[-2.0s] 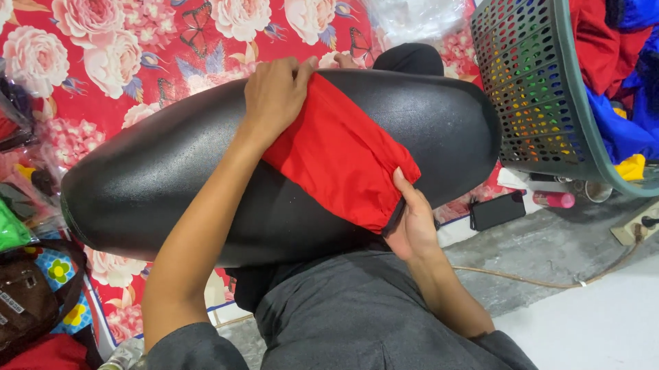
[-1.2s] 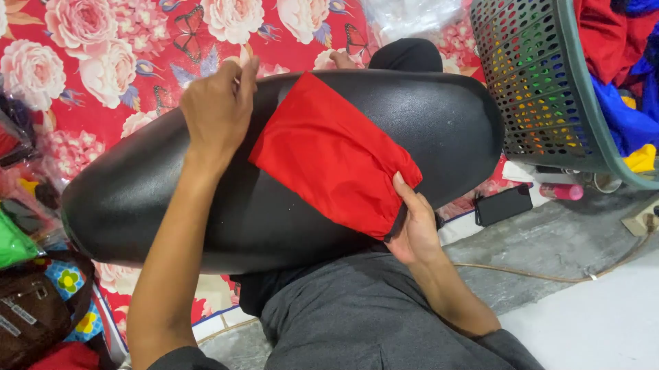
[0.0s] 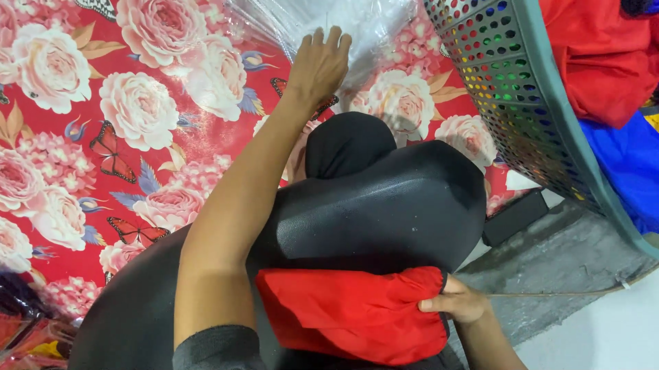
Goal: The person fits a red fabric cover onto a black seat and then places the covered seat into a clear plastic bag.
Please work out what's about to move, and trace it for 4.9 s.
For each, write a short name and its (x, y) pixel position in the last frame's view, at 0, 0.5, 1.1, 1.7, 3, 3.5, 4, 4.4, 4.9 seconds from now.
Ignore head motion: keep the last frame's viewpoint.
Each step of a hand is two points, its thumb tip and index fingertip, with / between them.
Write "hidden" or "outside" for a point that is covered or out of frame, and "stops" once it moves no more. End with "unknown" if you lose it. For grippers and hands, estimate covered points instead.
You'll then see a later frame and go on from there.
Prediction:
red fabric cover: (355, 313) (341, 318) (348, 341) (340, 355) stops
clear plastic bag: (335, 26) (341, 21) (329, 57) (286, 100) (291, 118) (255, 105) (232, 109) (242, 98) (251, 96)
left hand: (338, 54)/(338, 38) outside (287, 23)/(286, 2) (199, 86)/(187, 59) (259, 161)/(276, 130) (180, 126)/(180, 111) (92, 120)/(111, 93) (115, 108)/(126, 89) (114, 100)/(108, 73)
right hand: (427, 307)/(413, 284) (409, 308)/(393, 284) (428, 325)/(441, 259) (392, 62)/(395, 48) unknown

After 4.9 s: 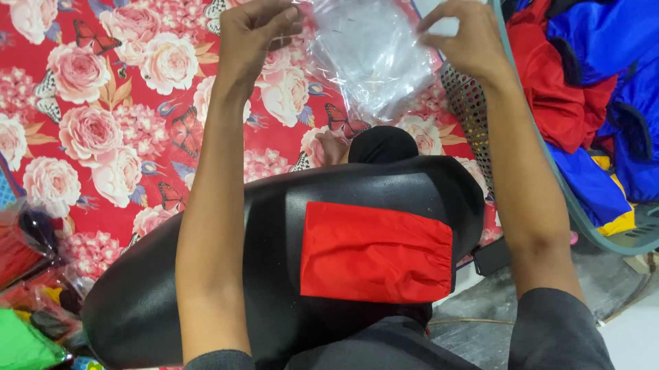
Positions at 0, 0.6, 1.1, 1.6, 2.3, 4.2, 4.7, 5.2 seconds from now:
clear plastic bag: (360, 46) (360, 45) (352, 56) (324, 50) (334, 51) (318, 40) (325, 39) (324, 38)
left hand: (299, 18)/(297, 7) (294, 12)/outside (315, 23)/(311, 7) (278, 3)/outside (303, 57)/(303, 32) unknown
right hand: (421, 43)/(420, 31) (421, 49)/(423, 32) (393, 61)/(382, 36) (359, 54)/(361, 50) (357, 29)/(353, 13) (380, 45)/(378, 35) (393, 34)/(371, 7) (380, 38)/(375, 22)

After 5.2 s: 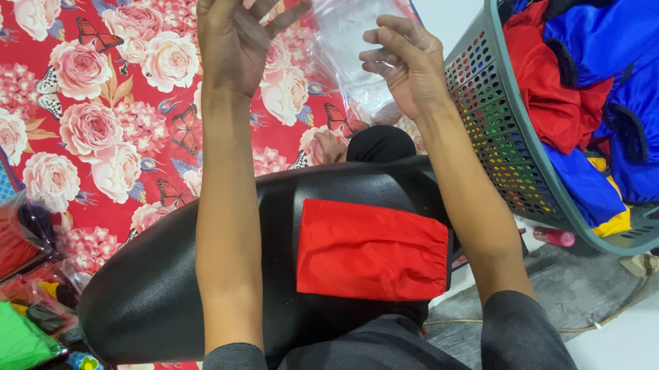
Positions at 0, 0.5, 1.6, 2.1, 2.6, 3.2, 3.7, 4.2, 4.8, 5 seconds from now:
clear plastic bag: (329, 36) (333, 33) (337, 35) (340, 30) (344, 31) (344, 32) (322, 34) (325, 33) (338, 26) (339, 25)
right hand: (387, 37)/(382, 21) (407, 22)/(393, 8) (383, 43)/(380, 37) (414, 25)/(392, 13) (403, 19)/outside (401, 38)/(402, 23) (404, 74)/(397, 56) (384, 59)/(377, 39) (428, 35)/(386, 8) (435, 33)/outside

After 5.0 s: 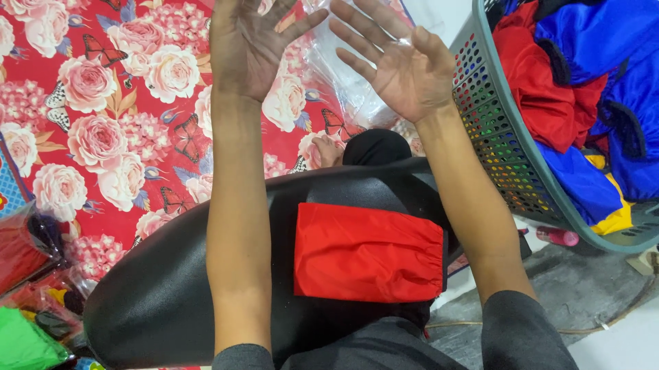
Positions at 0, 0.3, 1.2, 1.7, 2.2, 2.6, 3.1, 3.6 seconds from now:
clear plastic bag: (324, 31) (327, 29) (321, 37) (334, 39) (335, 41) (345, 50) (344, 53) (347, 55)
left hand: outside outside outside (281, 14)/outside (252, 27)/(292, 9) (305, 54)/(309, 38) (311, 60)/(319, 45) (299, 57)/(309, 42)
right hand: (419, 33)/outside (412, 26)/outside (390, 12)/outside (400, 15)/outside (409, 11)/outside (411, 16)/(370, 1) (398, 26)/(358, 10) (409, 27)/(372, 8)

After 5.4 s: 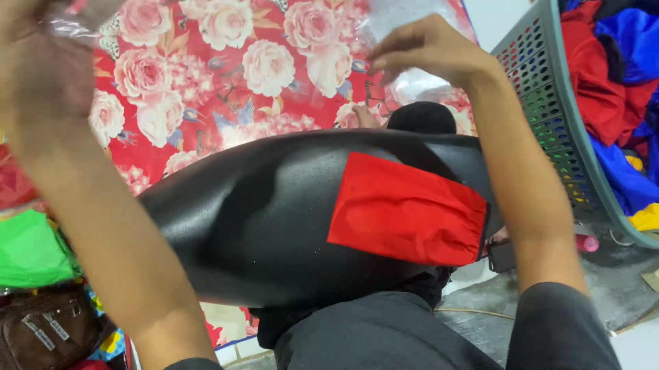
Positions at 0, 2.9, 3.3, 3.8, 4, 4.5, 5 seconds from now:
clear plastic bag: hidden (40, 243) (179, 321) (195, 297) (211, 270) (211, 246) (206, 241)
right hand: (381, 72)/(371, 62) (111, 124)/(75, 83) (148, 144)/(119, 113) (304, 270)/(283, 215) (312, 227)/(297, 184) (385, 219)/(388, 168) (496, 221)/(509, 182)

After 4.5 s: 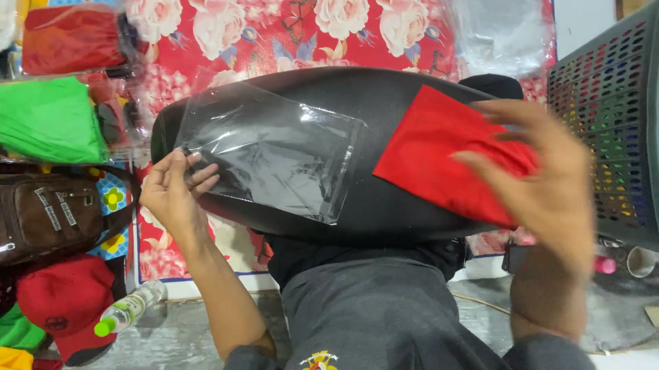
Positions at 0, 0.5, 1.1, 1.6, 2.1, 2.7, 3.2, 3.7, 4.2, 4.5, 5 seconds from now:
red fabric cover: (458, 154) (458, 154) (471, 166) (487, 169) (476, 175) (469, 184) (470, 182) (484, 173) (487, 169) (480, 170) (447, 183)
clear plastic bag: (273, 154) (262, 153) (289, 162) (298, 165) (289, 166) (289, 160) (289, 160) (289, 160) (275, 154) (268, 155) (275, 158)
left hand: (177, 156)/(180, 155) (168, 158)/(157, 156) (194, 175)/(165, 172) (221, 178)/(202, 171) (235, 180)/(219, 173) (310, 190)/(305, 175) (308, 190)/(302, 171) (356, 202)/(338, 176) (333, 181)/(326, 169) (320, 173)/(316, 164) (307, 171)/(303, 164)
right hand: (461, 166)/(488, 110) (540, 217)/(564, 183) (541, 193)/(538, 185) (530, 209)/(542, 183) (531, 210)/(530, 190) (513, 212)/(506, 191) (522, 213)/(527, 189) (529, 218)/(543, 190) (533, 218)/(544, 193) (528, 218)/(539, 193) (500, 221)/(509, 195)

